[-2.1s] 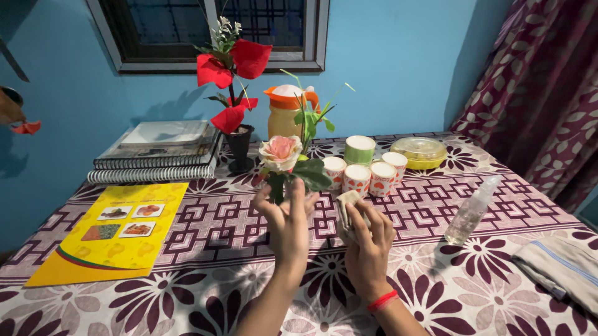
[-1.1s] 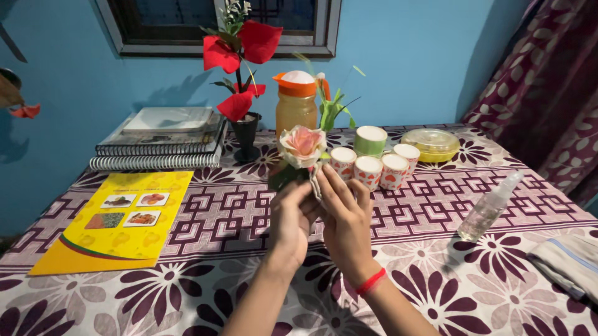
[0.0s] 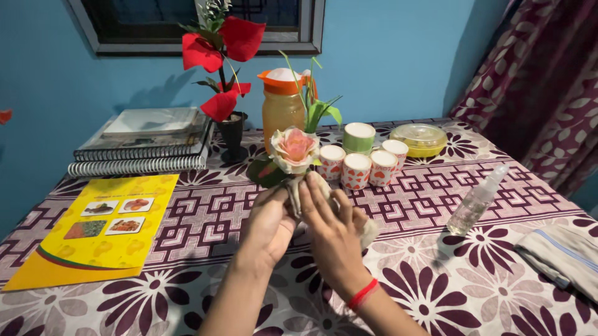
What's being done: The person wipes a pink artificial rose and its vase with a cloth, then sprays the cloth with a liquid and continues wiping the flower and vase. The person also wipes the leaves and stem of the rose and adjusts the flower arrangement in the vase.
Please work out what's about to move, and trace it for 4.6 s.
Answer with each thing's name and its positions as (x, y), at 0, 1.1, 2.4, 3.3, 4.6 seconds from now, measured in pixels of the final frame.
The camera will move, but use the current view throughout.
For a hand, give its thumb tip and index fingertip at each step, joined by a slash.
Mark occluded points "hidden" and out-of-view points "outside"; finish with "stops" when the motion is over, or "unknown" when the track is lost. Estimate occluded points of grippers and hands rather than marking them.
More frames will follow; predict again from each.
beige patterned cloth: (329, 205) (378, 242) (360, 263) (376, 270) (376, 270)
left hand: (290, 184)/(298, 178) (270, 168)/(312, 171) (312, 191)/(312, 184) stops
right hand: (318, 220)/(305, 184) (326, 218)/(313, 173) (361, 216)/(366, 190) (322, 192)/(332, 182) (376, 217)/(376, 215)

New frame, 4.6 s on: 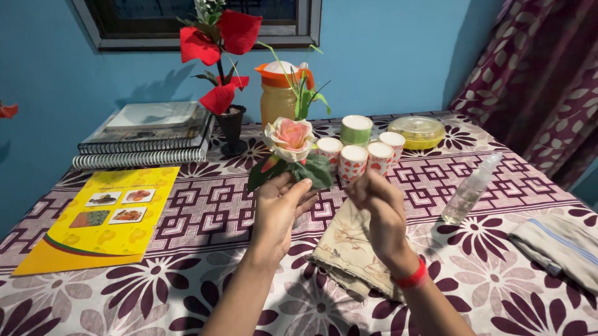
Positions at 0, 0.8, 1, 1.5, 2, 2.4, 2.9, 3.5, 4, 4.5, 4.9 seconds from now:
beige patterned cloth: (350, 250) (398, 261) (438, 266) (489, 189) (420, 198) (414, 196) (405, 190) (407, 151) (410, 152) (418, 156) (423, 162)
clear spray bottle: (469, 191) (469, 191) (469, 191) (479, 172) (446, 183) (435, 173) (406, 191) (418, 199) (419, 199) (455, 173) (466, 176)
left hand: (307, 181)/(309, 176) (360, 246)/(341, 224) (389, 226)/(382, 221) (409, 188)/(414, 173) (375, 201)/(384, 186) (388, 175)/(391, 179) (388, 169)/(391, 170) (383, 152)/(393, 150) (384, 153)/(394, 151) (383, 154)/(391, 152) (387, 154)/(388, 161)
right hand: (368, 203)/(368, 202) (465, 315)/(440, 256) (464, 236)/(470, 206) (464, 167)/(490, 154) (437, 156)/(432, 154) (422, 161)/(416, 161) (390, 196)/(394, 168) (401, 189)/(398, 177) (400, 191)/(400, 180) (434, 163)/(451, 152) (444, 161)/(466, 158)

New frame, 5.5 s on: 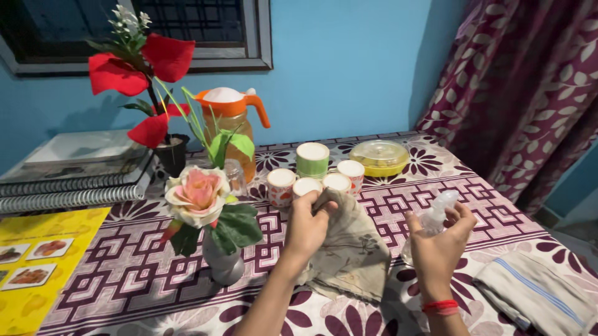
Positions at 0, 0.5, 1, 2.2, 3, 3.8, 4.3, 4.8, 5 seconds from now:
pink artificial rose with leaves: (199, 199) (199, 199) (199, 199) (193, 204) (194, 209) (181, 208) (160, 210) (159, 223) (180, 216)
beige patterned cloth: (349, 246) (353, 251) (357, 263) (216, 257) (237, 261) (217, 247) (267, 268) (277, 288) (275, 281)
left hand: (333, 204)/(332, 207) (360, 231)/(363, 231) (298, 268)/(286, 256) (202, 235)/(221, 219) (199, 237)/(220, 226) (195, 238)/(215, 228) (150, 244)/(147, 243) (217, 227)/(130, 188) (187, 215)/(168, 192)
right hand: (408, 213)/(452, 202) (355, 248)/(384, 204) (352, 233)/(374, 215) (242, 289)/(212, 238) (254, 289)/(234, 239) (247, 291)/(210, 250) (275, 266)/(270, 235) (273, 267)/(268, 242) (282, 264)/(274, 236)

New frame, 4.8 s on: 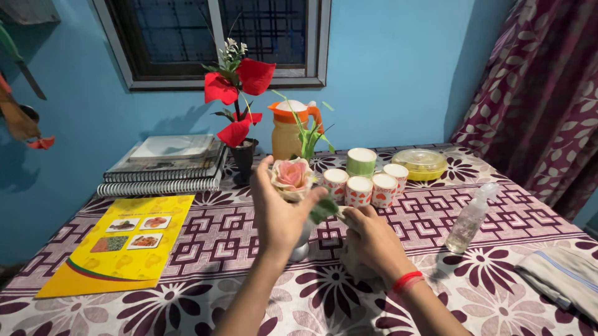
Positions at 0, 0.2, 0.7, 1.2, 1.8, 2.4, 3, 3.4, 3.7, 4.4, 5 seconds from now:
beige patterned cloth: (351, 247) (350, 242) (358, 215) (344, 208) (327, 234) (330, 226) (327, 235) (322, 222) (346, 206) (322, 221) (334, 204)
left hand: (325, 188)/(270, 158) (308, 177)/(287, 165) (308, 191)/(304, 170) (306, 195)/(302, 171) (306, 198)/(299, 171) (308, 201)/(300, 175) (303, 194)/(301, 173) (301, 194)/(299, 173) (305, 197)/(294, 170) (297, 184)/(295, 179) (295, 185)/(299, 175)
right hand: (349, 231)/(344, 213) (356, 230)/(348, 209) (356, 200)/(364, 184) (353, 209)/(347, 177) (331, 214)/(318, 188) (329, 215)/(318, 188) (322, 219)/(311, 192) (328, 224)/(311, 191) (355, 204)/(347, 176) (328, 219)/(323, 196) (342, 209)/(333, 181)

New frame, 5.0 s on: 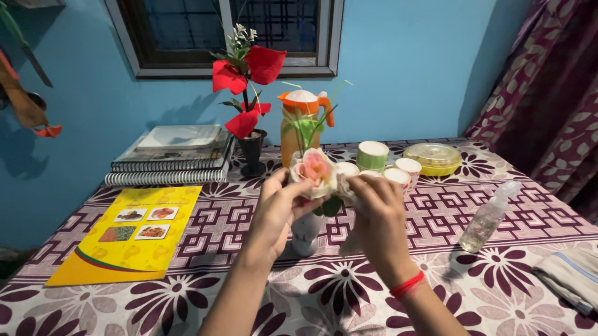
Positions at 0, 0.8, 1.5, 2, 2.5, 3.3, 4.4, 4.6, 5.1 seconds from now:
beige patterned cloth: (349, 201) (315, 200) (325, 178) (310, 194) (339, 181) (358, 179) (358, 176) (341, 206) (336, 192)
left hand: (308, 180)/(313, 169) (311, 194)/(314, 161) (313, 195)/(314, 163) (301, 203)/(321, 163) (298, 169)/(315, 162) (302, 175)/(315, 169) (298, 179)/(309, 165) (301, 184)/(312, 165) (296, 178)/(305, 165)
right hand: (357, 206)/(349, 176) (326, 208)/(309, 179) (334, 184)/(321, 167) (334, 211)/(302, 191) (345, 184)/(323, 155) (361, 161)/(342, 137) (371, 161)/(345, 134) (337, 198)/(308, 170) (337, 208)/(324, 172)

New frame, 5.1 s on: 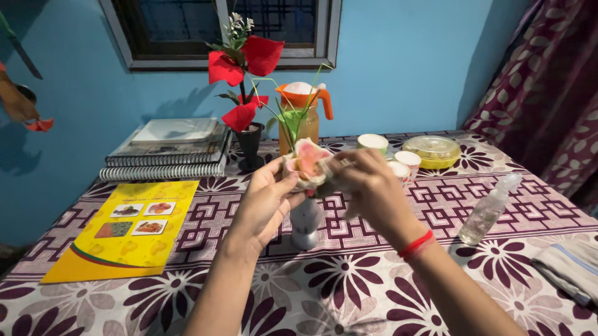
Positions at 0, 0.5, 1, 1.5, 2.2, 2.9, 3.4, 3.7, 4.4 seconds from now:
pink artificial rose with leaves: (307, 164) (311, 165) (313, 166) (318, 167) (318, 167) (321, 168) (319, 166) (322, 159) (306, 153)
beige patterned cloth: (338, 184) (353, 227) (325, 200) (358, 220) (369, 226) (366, 232) (341, 203) (330, 219) (333, 192)
left hand: (296, 170)/(306, 157) (298, 170)/(309, 159) (300, 169)/(312, 162) (304, 171)/(312, 160) (334, 182)/(304, 149) (339, 191)/(308, 161) (300, 162)/(304, 157) (304, 160)/(307, 155) (296, 160)/(306, 163)
right hand: (339, 201)/(326, 164) (359, 213)/(332, 181) (340, 218)/(318, 196) (356, 207)/(352, 174) (383, 201)/(363, 167) (365, 224)/(355, 185) (349, 181)/(339, 150) (332, 199)/(312, 171) (323, 176)/(301, 169)

